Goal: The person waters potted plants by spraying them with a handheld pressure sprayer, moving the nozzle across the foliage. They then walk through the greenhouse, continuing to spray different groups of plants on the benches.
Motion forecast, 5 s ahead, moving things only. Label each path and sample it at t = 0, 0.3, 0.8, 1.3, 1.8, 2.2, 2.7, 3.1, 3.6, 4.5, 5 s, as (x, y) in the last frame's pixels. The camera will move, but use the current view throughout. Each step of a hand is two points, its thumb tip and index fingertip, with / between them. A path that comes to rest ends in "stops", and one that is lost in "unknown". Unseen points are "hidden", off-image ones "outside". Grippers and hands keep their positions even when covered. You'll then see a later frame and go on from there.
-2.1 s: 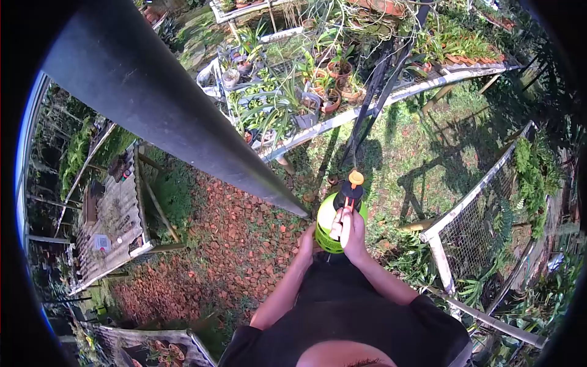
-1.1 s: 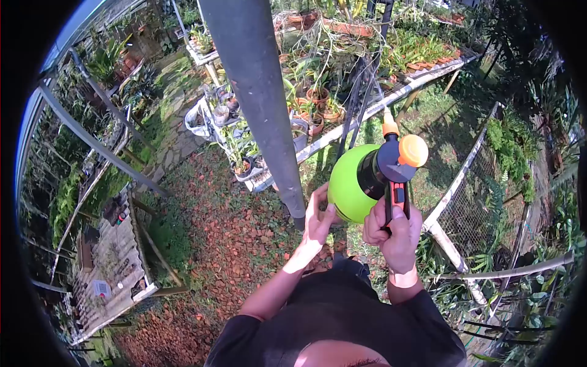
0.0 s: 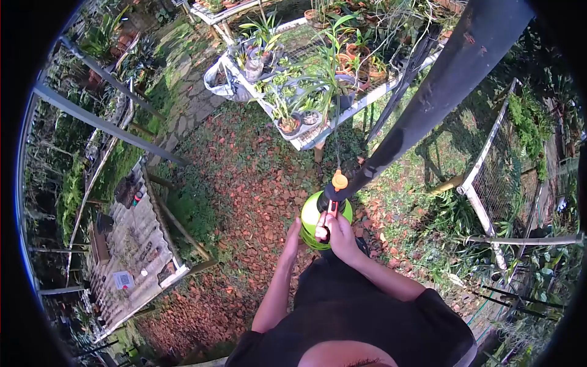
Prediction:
green pressure sprayer: (327, 213) (322, 199) (303, 185) (262, 210) (235, 221) (238, 198) (270, 160) (273, 138) (214, 142) (187, 136) (187, 130)
left hand: (296, 219)/(304, 219) (295, 198)/(300, 207) (279, 179)/(289, 192) (249, 200)/(261, 212) (227, 207)/(242, 217) (230, 189)/(246, 197) (256, 158)/(271, 171) (263, 135)/(279, 148) (213, 142)/(227, 155) (189, 139)/(202, 151) (190, 135)/(204, 145)
right hand: (326, 218)/(322, 223) (327, 197)/(321, 203) (304, 183)/(297, 190) (247, 205)/(242, 211) (214, 220)/(208, 226) (210, 200)/(205, 207) (251, 159)/(243, 169) (257, 131)/(248, 141) (195, 133)/(190, 141) (171, 127)/(167, 135) (165, 126)/(162, 133)

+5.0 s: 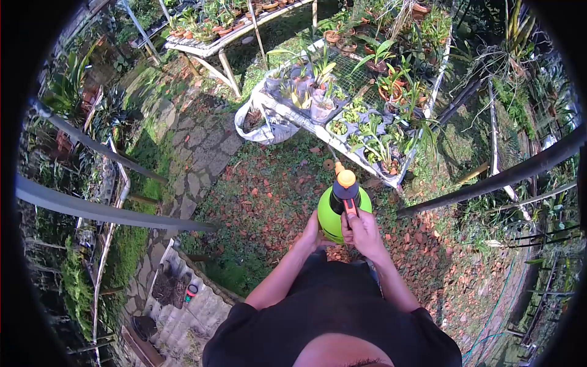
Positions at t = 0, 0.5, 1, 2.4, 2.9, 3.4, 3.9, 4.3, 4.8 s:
green pressure sprayer: (344, 207) (356, 214) (354, 222) (369, 232) (371, 224) (370, 219) (381, 231) (381, 234) (379, 235)
left hand: (318, 208)/(336, 215) (329, 209)/(344, 219) (332, 218)/(349, 229) (348, 224)/(362, 239) (349, 216)/(360, 230) (346, 212)/(358, 227) (358, 224)/(366, 240) (359, 227)/(367, 244) (357, 227)/(367, 245)
right hand: (349, 215)/(347, 226) (363, 214)/(359, 227) (359, 226)/(357, 237) (379, 225)/(376, 238) (382, 220)/(378, 234) (382, 216)/(377, 230) (396, 224)/(391, 237) (396, 227)/(392, 238) (391, 229)/(388, 243)

